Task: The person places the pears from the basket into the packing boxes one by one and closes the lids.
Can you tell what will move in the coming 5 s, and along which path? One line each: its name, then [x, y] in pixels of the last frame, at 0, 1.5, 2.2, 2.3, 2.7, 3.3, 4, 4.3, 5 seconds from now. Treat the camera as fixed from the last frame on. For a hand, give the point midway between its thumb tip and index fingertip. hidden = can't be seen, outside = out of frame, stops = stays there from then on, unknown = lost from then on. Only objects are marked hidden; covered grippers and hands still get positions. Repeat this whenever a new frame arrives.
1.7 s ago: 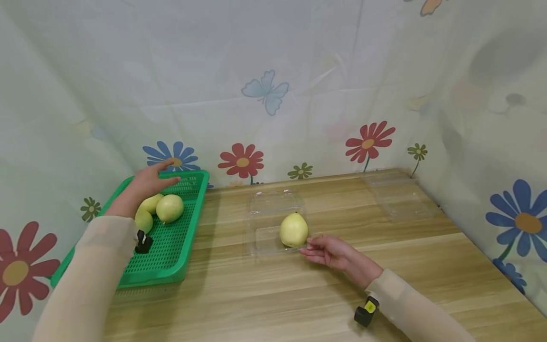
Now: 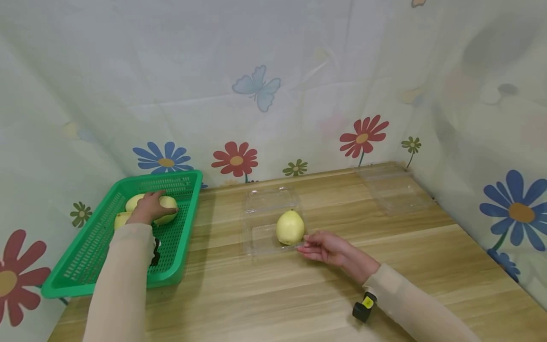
yellow pear: [165, 209] [167, 211] [168, 202] [168, 201] [169, 192] [170, 178] [172, 174] [176, 172] [187, 169]
left hand: [168, 200] [174, 207] [172, 195] [172, 193] [171, 183] [171, 168] [173, 164] [176, 161] [186, 159]

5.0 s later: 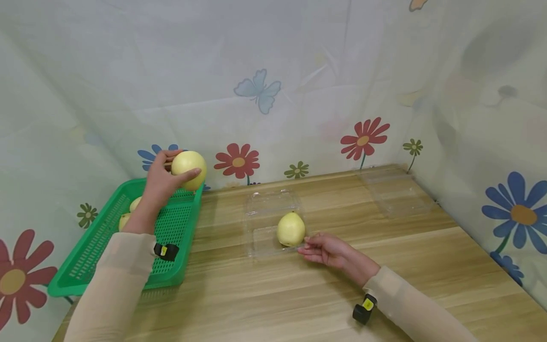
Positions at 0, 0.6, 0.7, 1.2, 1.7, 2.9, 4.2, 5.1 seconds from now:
yellow pear: [189, 170] [203, 172] [206, 174] [223, 186] [239, 198] [258, 214] [266, 224] [265, 229]
left hand: [188, 160] [201, 164] [204, 166] [220, 178] [237, 190] [257, 209] [269, 222] [264, 222]

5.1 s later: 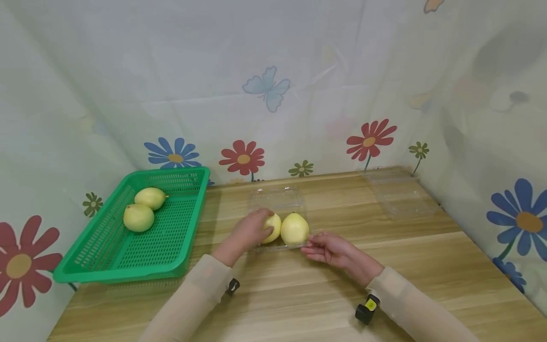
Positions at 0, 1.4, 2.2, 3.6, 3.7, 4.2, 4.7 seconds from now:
left hand: [268, 220] [244, 220] [239, 232] [246, 241] stops
right hand: [303, 237] [325, 226] [325, 190] [300, 192] [296, 194] stops

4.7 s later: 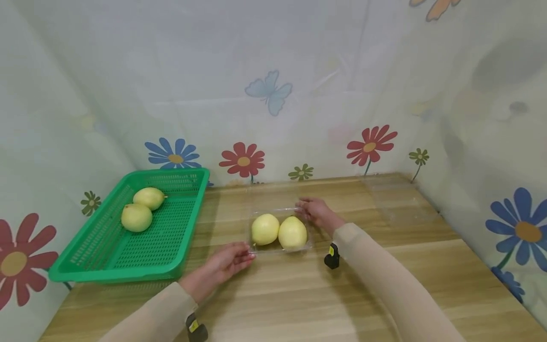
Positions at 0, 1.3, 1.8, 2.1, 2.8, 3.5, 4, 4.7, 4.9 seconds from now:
left hand: [246, 245] [247, 245] [247, 244] [246, 242] [248, 243] [248, 244] [247, 244] [243, 230] [246, 230]
right hand: [293, 201] [294, 199] [298, 206] [300, 207] [301, 210] [300, 211] [300, 211] [300, 209] [307, 207]

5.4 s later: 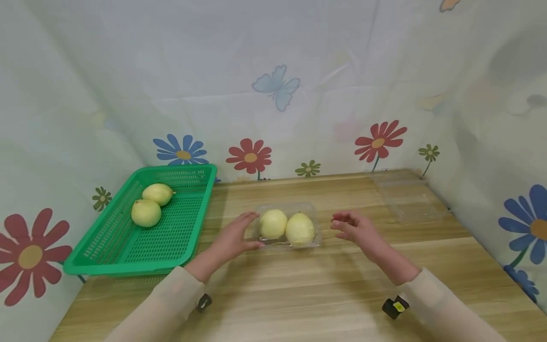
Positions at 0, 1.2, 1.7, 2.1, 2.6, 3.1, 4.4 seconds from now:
yellow pear: [273, 224] [273, 224] [273, 224] [273, 224] [273, 224] [270, 222] [242, 203]
clear plastic clamshell box: [287, 226] [287, 226] [287, 225] [287, 226] [286, 226] [284, 224] [255, 204]
yellow pear: [300, 230] [300, 230] [300, 230] [300, 230] [300, 230] [297, 227] [266, 206]
left hand: [257, 229] [256, 233] [258, 233] [258, 232] [254, 237] [248, 246] [250, 249]
right hand: [325, 217] [309, 239] [309, 239] [309, 239] [310, 240] [305, 236] [273, 213]

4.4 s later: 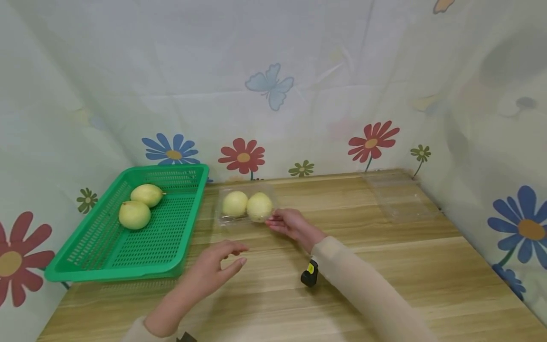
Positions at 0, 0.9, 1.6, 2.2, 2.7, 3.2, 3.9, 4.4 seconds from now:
yellow pear: [235, 204] [225, 194] [223, 191] stops
clear plastic clamshell box: [248, 205] [237, 195] [234, 192] stops
yellow pear: [260, 207] [248, 197] [245, 195] stops
left hand: [243, 252] [242, 253] [243, 257] [242, 258] [243, 259] [245, 255] [240, 247] [234, 240]
right hand: [266, 214] [253, 204] [250, 202] [248, 199] [248, 199] [257, 198] [283, 191] [322, 197]

